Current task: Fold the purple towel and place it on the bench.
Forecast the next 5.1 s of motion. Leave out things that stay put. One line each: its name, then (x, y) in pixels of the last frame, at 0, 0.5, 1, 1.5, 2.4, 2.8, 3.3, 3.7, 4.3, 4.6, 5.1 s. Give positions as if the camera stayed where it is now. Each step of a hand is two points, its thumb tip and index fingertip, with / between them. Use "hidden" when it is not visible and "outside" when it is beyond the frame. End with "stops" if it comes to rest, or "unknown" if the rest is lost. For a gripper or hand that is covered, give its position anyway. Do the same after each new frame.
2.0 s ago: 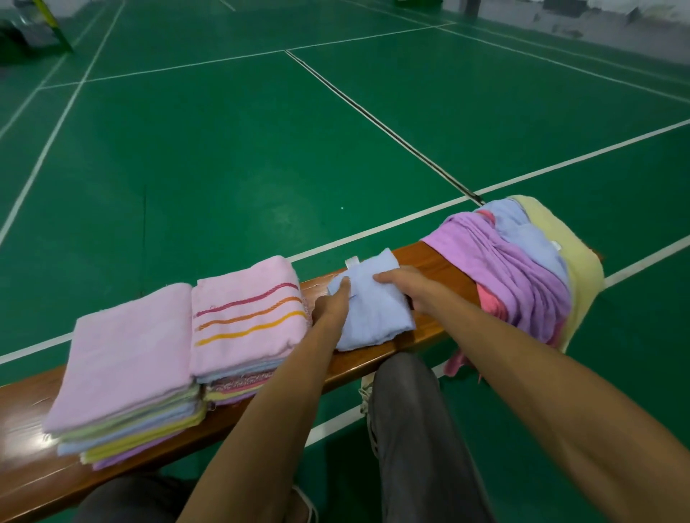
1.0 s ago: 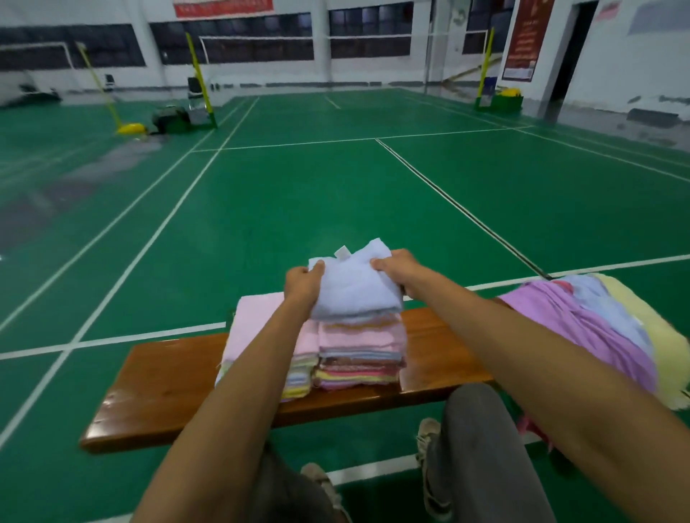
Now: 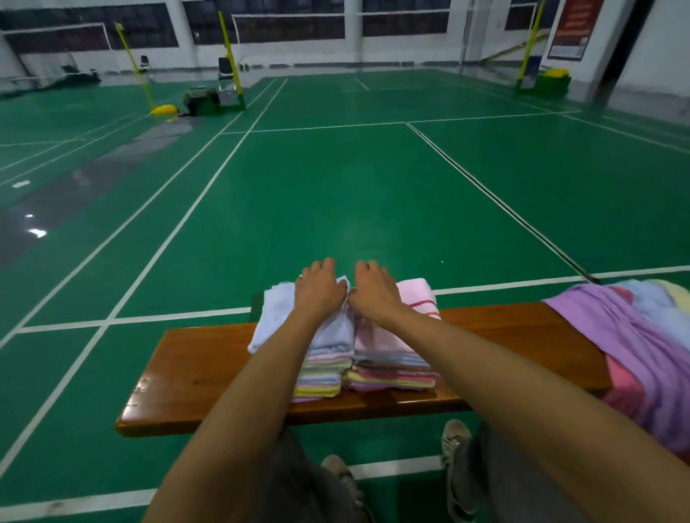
purple towel: (631, 345) (631, 345) (631, 345) (666, 331) (598, 337) (584, 342) (564, 326) (557, 278) (571, 266) (578, 278) (595, 280)
left hand: (343, 282)/(330, 263) (441, 262)/(431, 244) (531, 275)/(521, 258) (599, 334)/(585, 335) (509, 309)/(500, 317) (529, 323)/(498, 329) (509, 274)/(508, 275) (489, 226)/(483, 231) (485, 187)/(486, 198) (495, 193)/(492, 194) (486, 202)/(490, 197)
right hand: (353, 287)/(361, 275) (446, 266)/(455, 252) (535, 282)/(544, 266) (602, 334)/(619, 329) (599, 331)/(616, 320) (577, 324)/(578, 328) (566, 264)/(559, 286) (648, 211)/(593, 225) (644, 199)/(661, 198) (679, 210)/(679, 206) outside

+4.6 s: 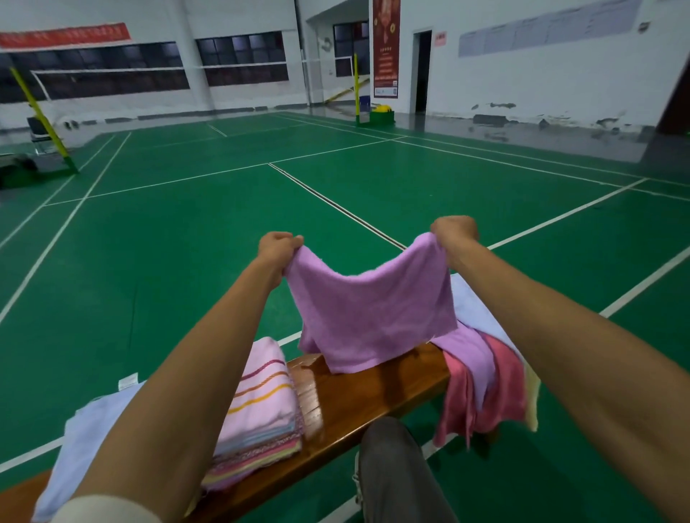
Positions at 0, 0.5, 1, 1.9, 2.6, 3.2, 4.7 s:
purple towel: (372, 310) (381, 310) (379, 310) (373, 298) (366, 283) (363, 298) (377, 366)
left hand: (302, 243)/(301, 244) (298, 252)/(301, 246) (295, 257)/(311, 251) (280, 246)/(285, 247) (280, 229)/(277, 244) (276, 220)/(281, 234) (301, 340)/(301, 339)
right hand: (434, 228)/(435, 225) (451, 219)/(450, 217) (445, 239)/(443, 228) (456, 231)/(450, 229) (443, 220)/(443, 225) (437, 209)/(433, 217) (432, 314)/(435, 326)

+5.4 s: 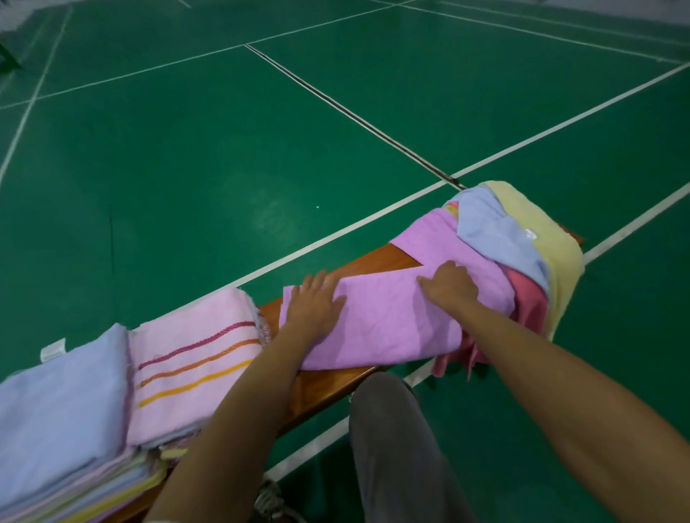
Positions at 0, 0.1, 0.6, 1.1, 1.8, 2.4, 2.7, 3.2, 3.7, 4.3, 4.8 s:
purple towel: (375, 318) (375, 319) (373, 311) (353, 320) (341, 320) (344, 296) (295, 287) (206, 347) (196, 349) stops
left hand: (344, 293)/(337, 273) (370, 305)/(365, 282) (395, 308)/(380, 280) (332, 271)/(358, 290) (314, 315)/(296, 303) (311, 270)/(302, 276) (247, 271)/(235, 272) (151, 363)/(113, 335) (193, 336)/(181, 308) (200, 330)/(186, 303) (221, 308)/(222, 291)
right hand: (417, 275)/(452, 268) (408, 280)/(443, 273) (411, 268)/(427, 260) (339, 283)/(341, 297) (347, 310)/(362, 306) (357, 274)/(370, 274) (305, 271)/(322, 264) (223, 338)/(239, 324) (200, 339)/(213, 300) (207, 332)/(217, 296) (233, 312)/(233, 270)

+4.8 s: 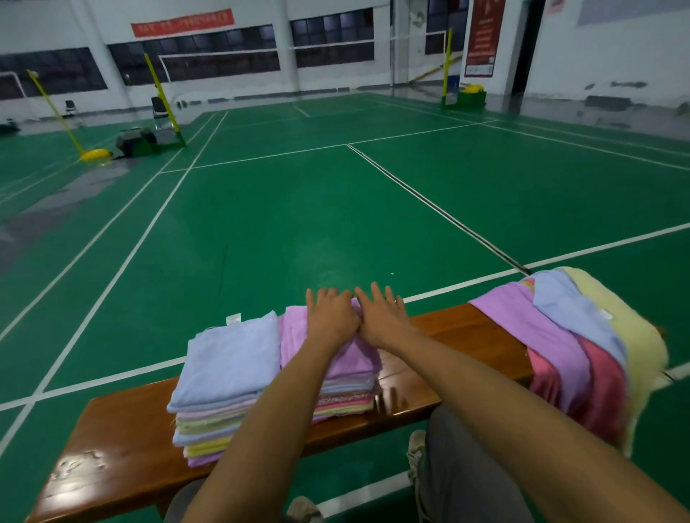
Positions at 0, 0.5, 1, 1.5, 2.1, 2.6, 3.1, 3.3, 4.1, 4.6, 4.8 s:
purple towel: (539, 332) (539, 332) (539, 332) (527, 308) (536, 317) (503, 343) (473, 331) (448, 317) (441, 304) (446, 306) (449, 283)
left hand: (351, 309)/(349, 301) (428, 300)/(425, 286) (512, 322)/(510, 307) (534, 336)/(529, 339) (527, 313)/(532, 321) (486, 283)/(488, 284) (479, 273)/(450, 242) (454, 245)/(454, 256) (458, 251)/(444, 236) (436, 251)/(425, 237) (411, 248)/(403, 243)
right hand: (357, 315)/(359, 288) (432, 304)/(433, 276) (512, 327)/(515, 307) (547, 334)/(548, 329) (534, 309)/(536, 316) (509, 284)/(508, 310) (472, 225)/(450, 252) (462, 226)/(439, 253) unknown

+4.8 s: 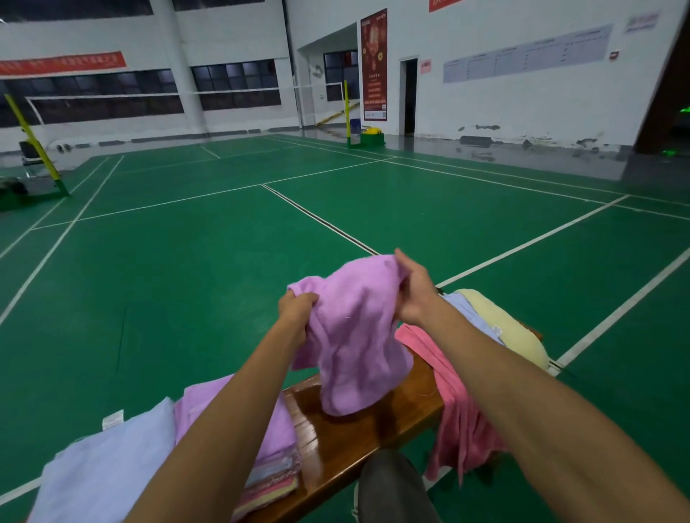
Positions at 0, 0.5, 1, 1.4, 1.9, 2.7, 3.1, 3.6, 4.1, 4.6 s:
purple towel: (356, 332) (357, 340) (364, 321) (374, 328) (371, 327) (368, 325) (364, 305) (365, 344) (370, 333) (381, 407)
left hand: (317, 300)/(309, 295) (292, 282)/(284, 293) (268, 255)/(276, 273) (283, 268)/(285, 275) (288, 282)/(296, 270) (271, 281)/(280, 275) (275, 262)/(275, 266) (281, 275)/(282, 278) (291, 318)/(289, 320) (306, 382)/(303, 377)
right hand: (388, 258)/(375, 272) (395, 255)/(400, 263) (426, 241)/(441, 250) (443, 248)/(452, 254) (434, 262)/(432, 252) (461, 257)/(451, 262) (439, 245)/(440, 256) (441, 256)/(437, 264) (447, 296)/(443, 298) (440, 358)/(442, 359)

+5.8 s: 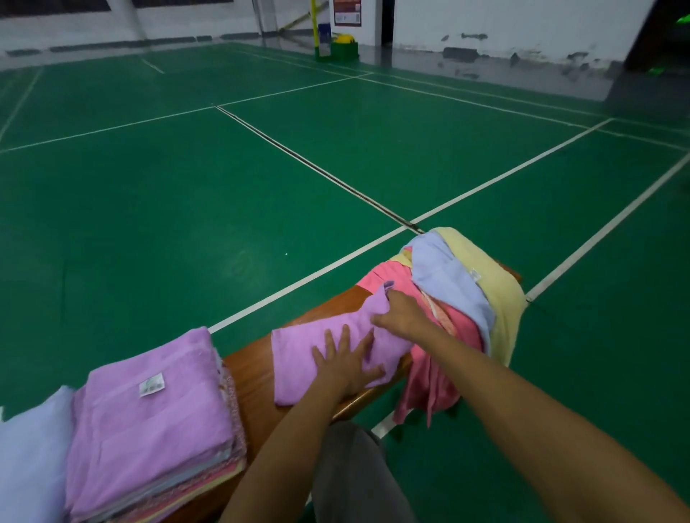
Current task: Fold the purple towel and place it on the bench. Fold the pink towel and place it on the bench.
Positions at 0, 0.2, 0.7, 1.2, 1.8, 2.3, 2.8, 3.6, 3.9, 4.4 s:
purple towel: (340, 347) (348, 348) (334, 348) (339, 345) (251, 310) (40, 430) outside outside stops
left hand: (383, 367)/(368, 329) (359, 332)/(366, 333) (317, 327)/(309, 342) (324, 334)/(313, 340) (223, 289)/(226, 299) outside outside outside outside (46, 407)/(32, 364)
right hand: (375, 315)/(384, 305) (353, 315)/(367, 300) (351, 332)/(356, 325) (347, 327)/(353, 326) (284, 283)/(288, 279) (109, 369)/(121, 360) (12, 470)/(70, 412) outside outside (50, 411)/(57, 377)

